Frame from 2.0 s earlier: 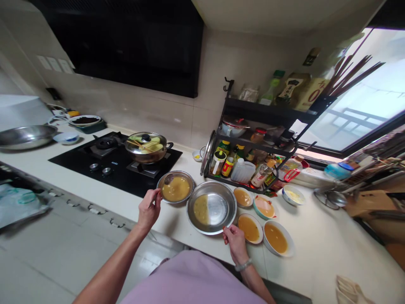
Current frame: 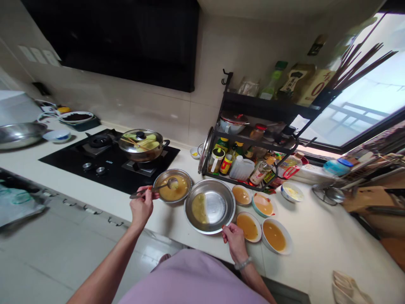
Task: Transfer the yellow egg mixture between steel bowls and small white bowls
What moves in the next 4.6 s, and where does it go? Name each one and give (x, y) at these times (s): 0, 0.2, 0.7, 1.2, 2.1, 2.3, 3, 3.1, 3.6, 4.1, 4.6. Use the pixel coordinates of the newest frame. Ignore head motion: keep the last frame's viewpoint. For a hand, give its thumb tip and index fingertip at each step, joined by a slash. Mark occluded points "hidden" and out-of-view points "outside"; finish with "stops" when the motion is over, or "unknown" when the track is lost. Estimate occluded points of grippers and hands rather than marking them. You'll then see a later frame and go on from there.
steel ladle with dark handle: (156, 188) (158, 189) (183, 206) (178, 206) (157, 191) (154, 189) (186, 206) (187, 207) (179, 205) (175, 202) (154, 189)
left hand: (150, 189)/(152, 187) (157, 194)/(158, 191) (181, 211)/(183, 209) (172, 202)/(172, 203) (150, 189)/(151, 189) (149, 189)/(151, 187) (185, 212)/(188, 211) (186, 212)/(188, 211) (172, 200)/(172, 202) (167, 197)/(167, 198) (151, 190)/(152, 188)

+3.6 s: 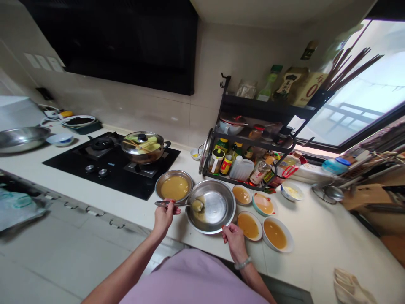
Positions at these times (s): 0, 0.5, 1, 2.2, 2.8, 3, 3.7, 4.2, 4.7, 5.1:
steel ladle with dark handle: (180, 204) (177, 201) (157, 189) (180, 204) (170, 195) (161, 190) (171, 193) (184, 207) (178, 204) (162, 191)
left hand: (174, 200)/(174, 201) (169, 197)/(169, 198) (153, 189)/(154, 188) (174, 201)/(175, 202) (163, 191)/(163, 192) (155, 188)/(156, 188) (169, 199)/(172, 196) (179, 205)/(181, 206) (170, 199)/(170, 201) (155, 190)/(156, 190)

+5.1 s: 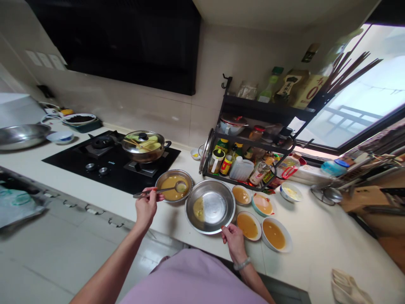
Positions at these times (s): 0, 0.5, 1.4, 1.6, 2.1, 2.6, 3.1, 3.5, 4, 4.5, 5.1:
steel ladle with dark handle: (162, 190) (161, 188) (182, 208) (179, 207) (166, 195) (158, 191) (183, 201) (186, 205) (176, 203) (158, 191) (166, 194)
left hand: (155, 188)/(157, 189) (161, 194)/(163, 192) (177, 203)/(178, 206) (173, 201)/(172, 203) (159, 192)/(160, 193) (156, 193)/(158, 191) (179, 205)/(182, 204) (182, 205)/(185, 206) (169, 199)/(168, 200) (152, 189)/(154, 190) (165, 199)/(168, 196)

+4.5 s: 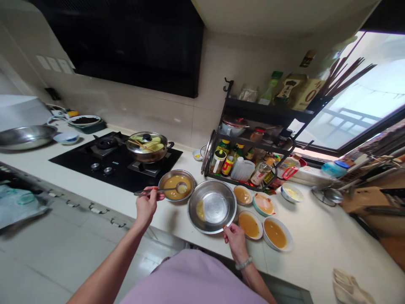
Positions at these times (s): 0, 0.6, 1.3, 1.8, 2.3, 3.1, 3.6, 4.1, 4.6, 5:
steel ladle with dark handle: (162, 190) (170, 192) (190, 207) (182, 199) (162, 186) (193, 204) (192, 204) (184, 200) (164, 186) (168, 187)
left hand: (156, 188)/(158, 188) (169, 197)/(172, 195) (185, 201)/(187, 205) (174, 194)/(174, 195) (156, 185)/(158, 185) (189, 207)/(194, 207) (189, 201)/(190, 203) (178, 195)/(176, 196) (159, 184)/(160, 185) (167, 191)/(170, 189)

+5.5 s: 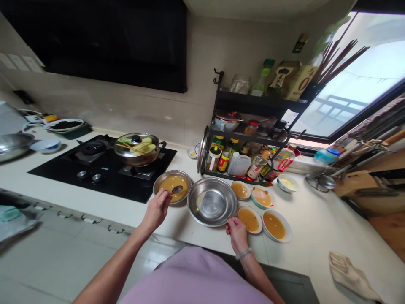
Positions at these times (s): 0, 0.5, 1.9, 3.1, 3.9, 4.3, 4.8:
steel ladle with dark handle: (168, 195) (168, 196) (186, 189) (190, 210) (216, 229) (180, 217) (186, 207)
left hand: (171, 197)/(174, 197) (170, 197)/(173, 197) (162, 198)/(164, 206) (165, 210)/(163, 214) stops
right hand: (228, 217)/(231, 226) (225, 221)/(226, 229) (194, 186)/(193, 188) (207, 209)/(206, 208) (220, 238)/(220, 230) (187, 220)/(186, 215) (201, 208)/(201, 206)

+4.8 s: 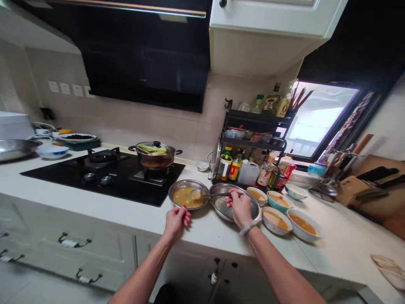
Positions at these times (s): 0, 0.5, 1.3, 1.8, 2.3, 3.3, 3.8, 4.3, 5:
steel ladle with dark handle: (215, 194) (249, 196) (207, 201) (214, 196) (246, 198) (205, 203) (225, 196) (255, 211) (306, 233)
right hand: (231, 191)/(230, 191) (263, 194)/(262, 195) (216, 200)/(212, 199) (231, 192)/(231, 192) (262, 195)/(261, 197) (217, 199)/(214, 200) (244, 193)/(244, 194) (271, 222)/(266, 217) (332, 238)/(327, 239)

